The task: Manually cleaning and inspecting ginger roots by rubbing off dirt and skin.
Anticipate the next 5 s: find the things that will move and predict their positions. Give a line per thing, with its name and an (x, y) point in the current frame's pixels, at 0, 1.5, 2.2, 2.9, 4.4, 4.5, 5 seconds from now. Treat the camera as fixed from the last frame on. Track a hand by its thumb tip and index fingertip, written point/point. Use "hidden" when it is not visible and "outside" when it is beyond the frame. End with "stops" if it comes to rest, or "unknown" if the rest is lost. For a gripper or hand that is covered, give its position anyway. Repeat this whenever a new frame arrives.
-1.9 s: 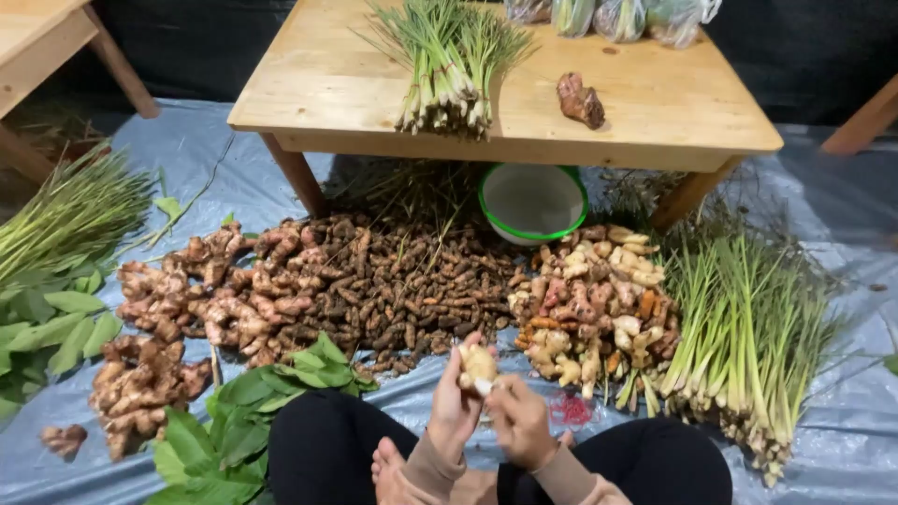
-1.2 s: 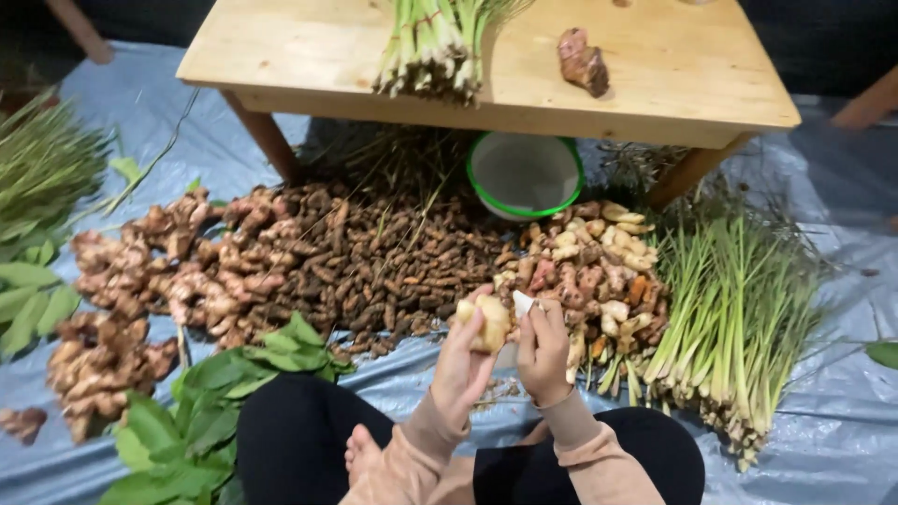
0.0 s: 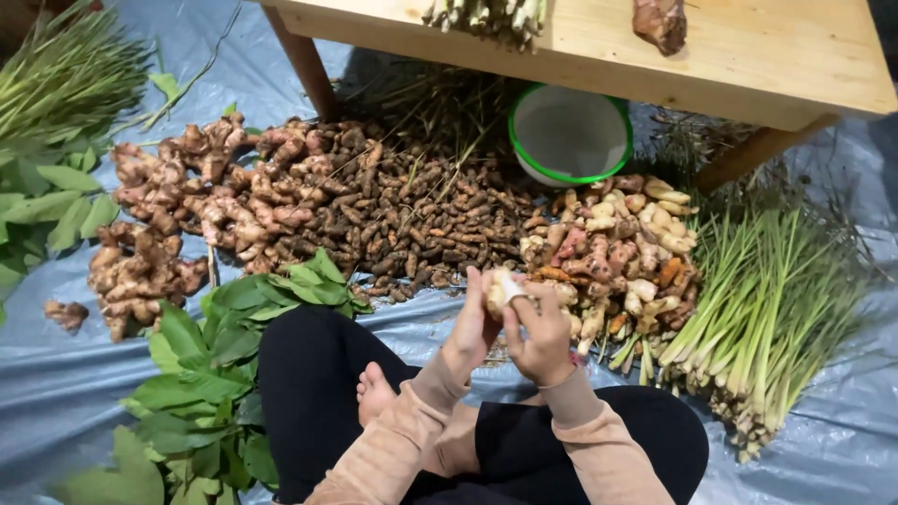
plump pale ginger piece: (498, 292) (486, 297) (496, 311) (563, 260) (630, 25) stops
small white cloth: (511, 290) (515, 316) (529, 308) (597, 256) (554, 271) (599, 255) (721, 312)
left hand: (464, 269)/(518, 273) (452, 277)/(487, 277) (506, 292)/(512, 284) (553, 239)/(569, 235) (645, 50)/outside (649, 63)/(694, 9) (573, 239)/(575, 230)
right hand: (506, 307)/(509, 300) (511, 328)/(505, 330) (532, 312)/(513, 306) (595, 271)/(593, 254) (556, 260)/(553, 247) (609, 241)/(606, 239) (781, 304)/(782, 309)

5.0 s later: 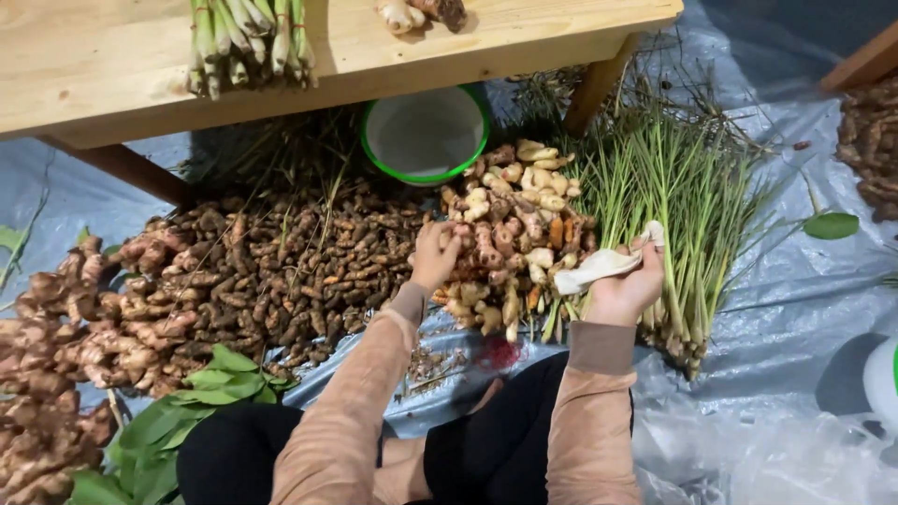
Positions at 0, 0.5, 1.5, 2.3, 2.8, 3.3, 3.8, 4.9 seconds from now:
elongated pale ginger piece: hidden hidden (340, 388) (287, 376) (340, 385) (324, 362) (347, 372) (348, 377)
small white cloth: (603, 265) (574, 258) (396, 377) (331, 413) (370, 357) (352, 402) (359, 395) (358, 353)
left hand: (456, 236)/(456, 226) (487, 219)/(486, 198) (329, 415)/(321, 380) (297, 413)/(280, 379) (346, 417)/(335, 380) (313, 393)/(306, 351) (339, 395)/(340, 361) (341, 395)/(338, 361)
right hand: (652, 239)/(654, 244) (614, 230)/(616, 229) (403, 357)/(387, 343) (361, 412)/(345, 396) (373, 379)/(356, 355) (371, 409)/(344, 395) (366, 397)/(344, 399) (369, 378)/(357, 361)

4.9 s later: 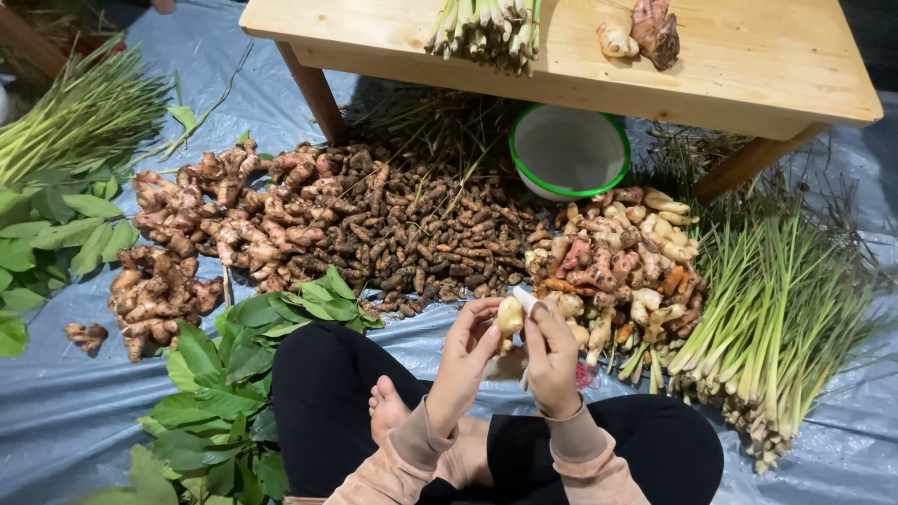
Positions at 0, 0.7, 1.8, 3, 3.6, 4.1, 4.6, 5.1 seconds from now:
elongated pale ginger piece: (509, 318) (487, 310) (456, 302) (472, 341) (472, 398) (469, 454) (426, 422) (414, 389)
small white cloth: (523, 302) (496, 312) (481, 311) (494, 360) (495, 417) (484, 491) (440, 459) (429, 419)
left hand: (499, 331)/(504, 302) (462, 312)/(503, 294) (440, 302)/(460, 283) (467, 334)/(478, 314) (480, 414)/(500, 401) (459, 457)/(458, 445) (416, 424)/(424, 421) (397, 385)/(430, 388)
right hand: (527, 326)/(520, 308) (503, 338)/(489, 318) (485, 327)/(474, 330) (477, 373)/(483, 351) (463, 425)/(483, 413) (445, 474)/(472, 472) (404, 445)/(429, 439) (404, 419)/(420, 398)

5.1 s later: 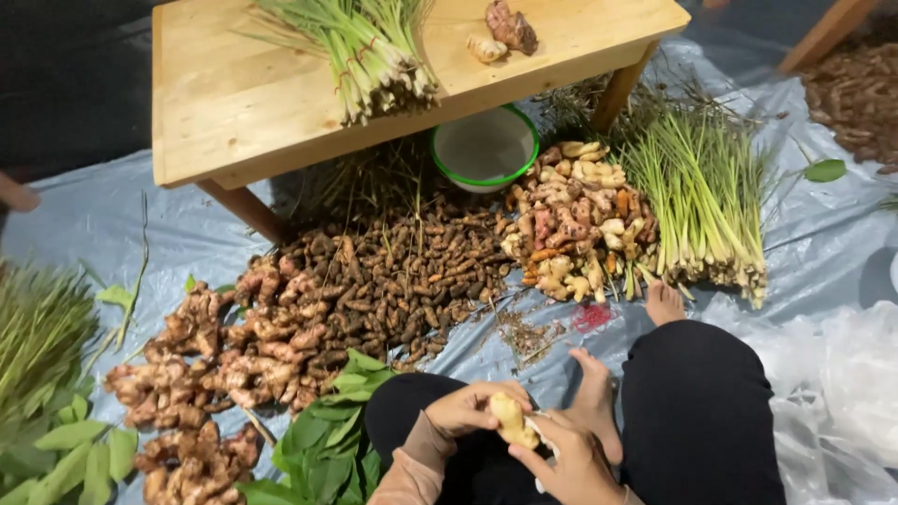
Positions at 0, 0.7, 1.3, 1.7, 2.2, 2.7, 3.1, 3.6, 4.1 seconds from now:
elongated pale ginger piece: (512, 421) (490, 399) (498, 377) (504, 363) (490, 326) (496, 310) (539, 311) (600, 308) (566, 306)
small white cloth: (537, 438) (513, 406) (516, 372) (509, 347) (500, 314) (528, 293) (558, 294) (591, 283) (598, 288)
left hand: (500, 427)/(525, 411) (478, 399)/(503, 389) (492, 382)/(504, 369) (499, 355)/(508, 346) (493, 332)/(496, 321) (508, 323)/(501, 304) (549, 319)/(536, 293) (604, 331)/(601, 296) (551, 314)/(562, 295)
right hand: (518, 451)/(519, 425) (502, 431)/(502, 403) (514, 382)/(509, 370) unknown

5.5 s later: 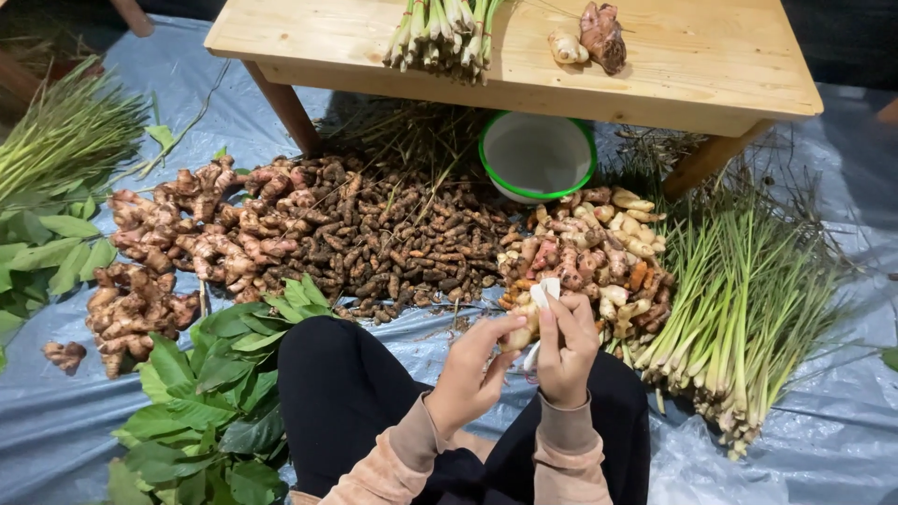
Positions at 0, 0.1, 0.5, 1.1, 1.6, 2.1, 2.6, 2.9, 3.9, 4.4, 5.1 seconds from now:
elongated pale ginger piece: (522, 327) (522, 327) (516, 331) (517, 324) (515, 315) (521, 327) (519, 324) (549, 307) (484, 316) (496, 318) (481, 308)
small white cloth: (544, 299) (550, 299) (551, 308) (544, 316) (524, 338) (532, 311) (533, 309) (546, 351) (502, 306) (537, 326) (501, 346)
left hand: (511, 354)/(525, 322) (512, 355)/(521, 317) (511, 353)/(512, 320) (509, 351)/(509, 317) (507, 337)/(512, 305) (509, 333)/(507, 329) (498, 330)/(498, 328) (491, 329)/(491, 336) (489, 328)/(486, 309) (487, 334)/(488, 306) (480, 329)/(473, 295)
right hand: (543, 314)/(538, 296) (543, 316)/(537, 298) (545, 319)/(543, 314) (553, 322)/(546, 318) (529, 323)/(523, 311) (512, 335)/(523, 319) (517, 332)/(523, 316) (576, 321)/(564, 329) (503, 326)/(498, 316) (538, 327)/(534, 318) (506, 344)/(506, 328)

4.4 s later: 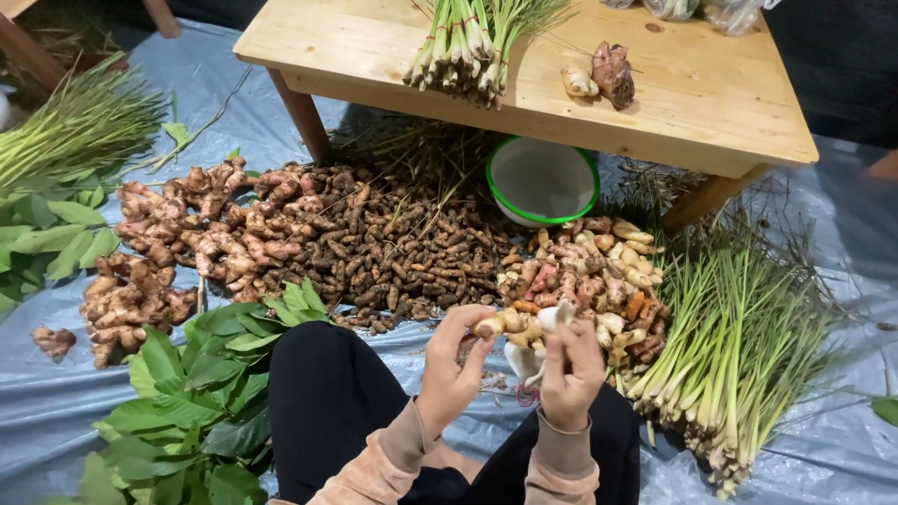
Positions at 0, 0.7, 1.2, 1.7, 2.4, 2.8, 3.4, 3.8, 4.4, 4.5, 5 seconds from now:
elongated pale ginger piece: (502, 325) (487, 315) (492, 315) (498, 317) (501, 333) (497, 332) (479, 361) (474, 372) (463, 367) (475, 372) (475, 328)
small white cloth: (540, 337) (504, 354) (501, 339) (502, 335) (523, 336) (522, 330) (511, 335) (507, 333) (498, 360) (508, 370) (514, 330)
left hand: (492, 340)/(495, 312) (484, 336)/(480, 302) (484, 333)/(485, 305) (488, 333)/(492, 306) (492, 339)/(502, 313) (486, 334)/(499, 312) (479, 325)/(512, 303) (489, 328)/(503, 322) (487, 324)/(495, 325) (498, 328)/(508, 331) (446, 297)/(492, 312)
right hand: (542, 338)/(538, 329) (510, 352)/(510, 336) (511, 352)/(494, 342) (515, 349)/(499, 337) (530, 346)/(519, 330) (533, 333)/(517, 328) (504, 352)/(505, 333) (522, 335)/(506, 338) (520, 362)/(511, 365) (542, 350)/(515, 347) (504, 331)/(496, 317)

